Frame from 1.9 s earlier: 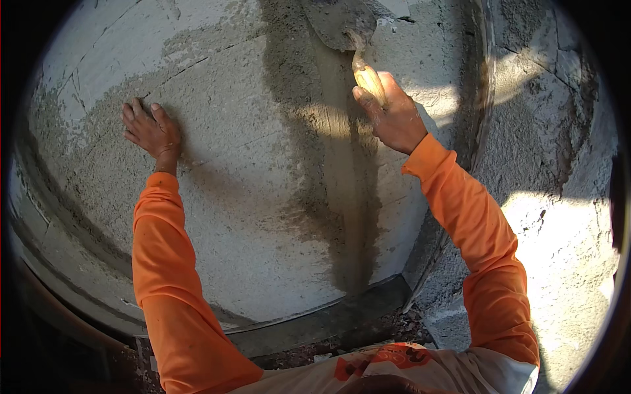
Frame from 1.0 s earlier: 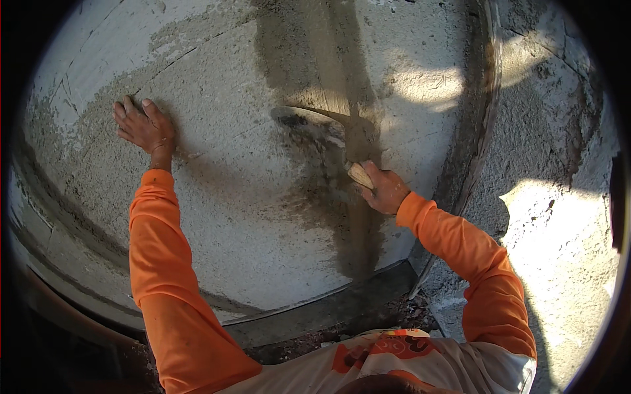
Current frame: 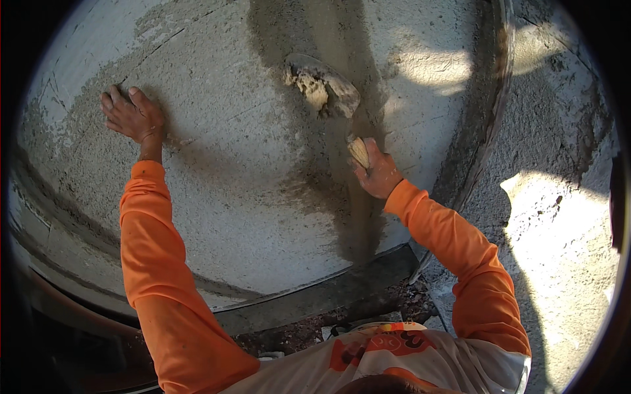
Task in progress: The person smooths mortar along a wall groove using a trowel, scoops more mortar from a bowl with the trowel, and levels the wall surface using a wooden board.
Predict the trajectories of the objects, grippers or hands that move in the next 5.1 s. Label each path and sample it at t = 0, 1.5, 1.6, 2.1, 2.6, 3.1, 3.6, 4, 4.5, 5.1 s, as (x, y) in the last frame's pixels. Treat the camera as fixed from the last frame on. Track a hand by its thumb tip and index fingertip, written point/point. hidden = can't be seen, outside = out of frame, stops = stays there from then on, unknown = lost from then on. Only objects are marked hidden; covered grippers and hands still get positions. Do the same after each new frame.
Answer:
metal trowel with wooden handle: (335, 101) (371, 128) (365, 131) (359, 139) (351, 158) (357, 171) (352, 203) (366, 178) (351, 203) (365, 207)
left hand: (135, 87)/(113, 83) (130, 84)/(110, 81) (132, 86)/(110, 82) (225, 184)/(196, 173) (226, 181)/(195, 174) (253, 216)/(229, 217) (252, 216)/(229, 218) unknown
right hand: (355, 165)/(362, 143) (373, 190)/(382, 172) (371, 189)/(381, 172) (359, 182)/(371, 168) (360, 202)/(369, 190) (360, 195)/(370, 182) (362, 229)/(369, 220) (368, 198)/(378, 187) (359, 233)/(366, 226) (366, 229)/(372, 223)

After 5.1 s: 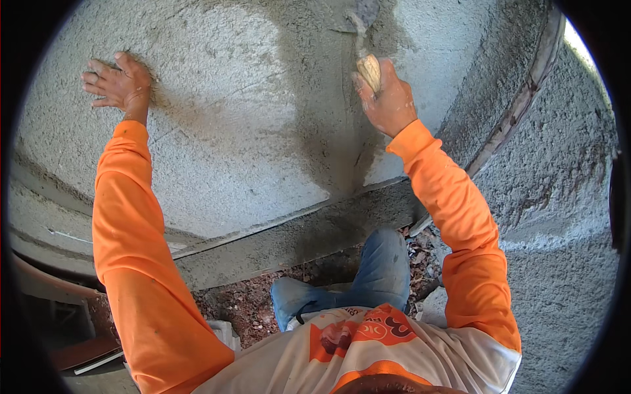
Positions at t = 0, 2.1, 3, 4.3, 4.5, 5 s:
metal trowel with wooden handle: (357, 25) (320, 166) (283, 171) (374, 288) (363, 280) (377, 285)
right hand: (359, 79)/(374, 68) (323, 213)/(331, 201) (258, 183)/(260, 189) (357, 288)/(362, 290) (355, 277)/(356, 279) (384, 283)/(380, 283)

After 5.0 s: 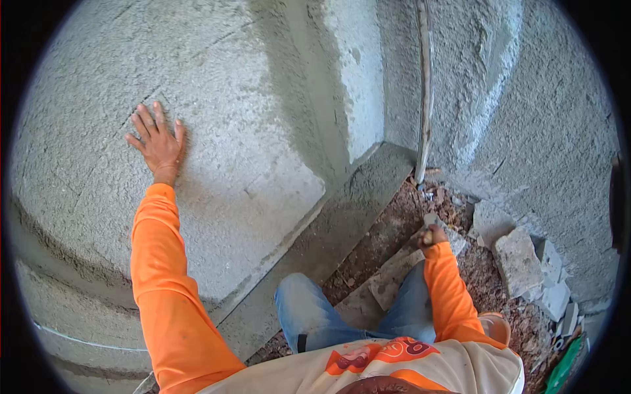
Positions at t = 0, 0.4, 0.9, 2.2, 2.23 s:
metal trowel with wooden handle: (431, 222) (453, 234) (457, 242) stops
right hand: (433, 224)/(430, 228) (447, 249)/(451, 253) (445, 264)/(458, 260) (460, 297)/(459, 288) (474, 280)/(472, 279)

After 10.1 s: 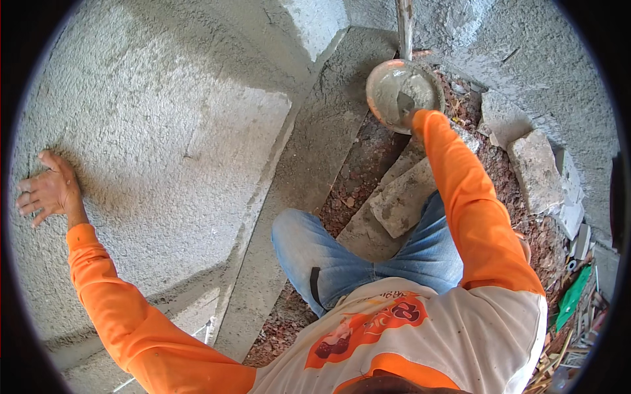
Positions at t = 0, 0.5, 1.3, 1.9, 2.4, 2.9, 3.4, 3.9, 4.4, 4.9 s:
metal trowel with wooden handle: (405, 103) (409, 105) (418, 89) (408, 106) (405, 99) (303, 83) (420, 105) (402, 99) (291, 120) (404, 105)
right hand: (404, 127)/(407, 121) (396, 116)/(397, 126) (378, 107)/(393, 106) (386, 113)/(391, 115) (400, 112)/(398, 119) (308, 122)/(318, 115) (399, 108)/(404, 113) (396, 107)/(394, 114) (300, 136)/(305, 129) (393, 106)/(393, 115)

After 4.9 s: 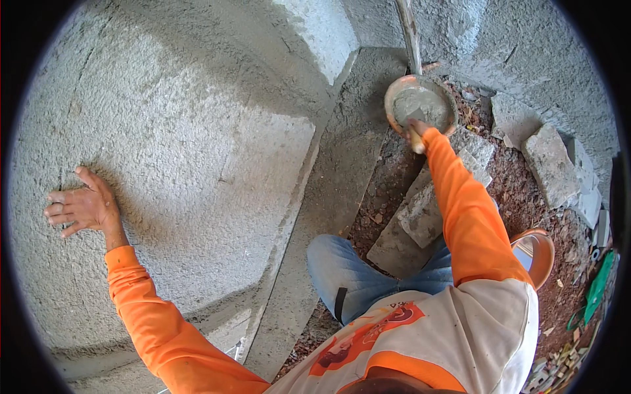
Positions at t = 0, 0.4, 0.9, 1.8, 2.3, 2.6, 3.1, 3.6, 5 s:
metal trowel with wooden handle: (416, 120) (430, 92) (329, 121) (430, 84) (356, 113) (411, 111) (413, 116) (465, 25) (408, 57)
right hand: (407, 122)/(407, 131) (415, 108)/(414, 113) (329, 163)/(335, 150) (422, 101)/(416, 103) (393, 124)/(388, 105) (406, 114)/(407, 119) (409, 113)/(405, 120) (447, 52)/(439, 41) (430, 76)/(406, 73)

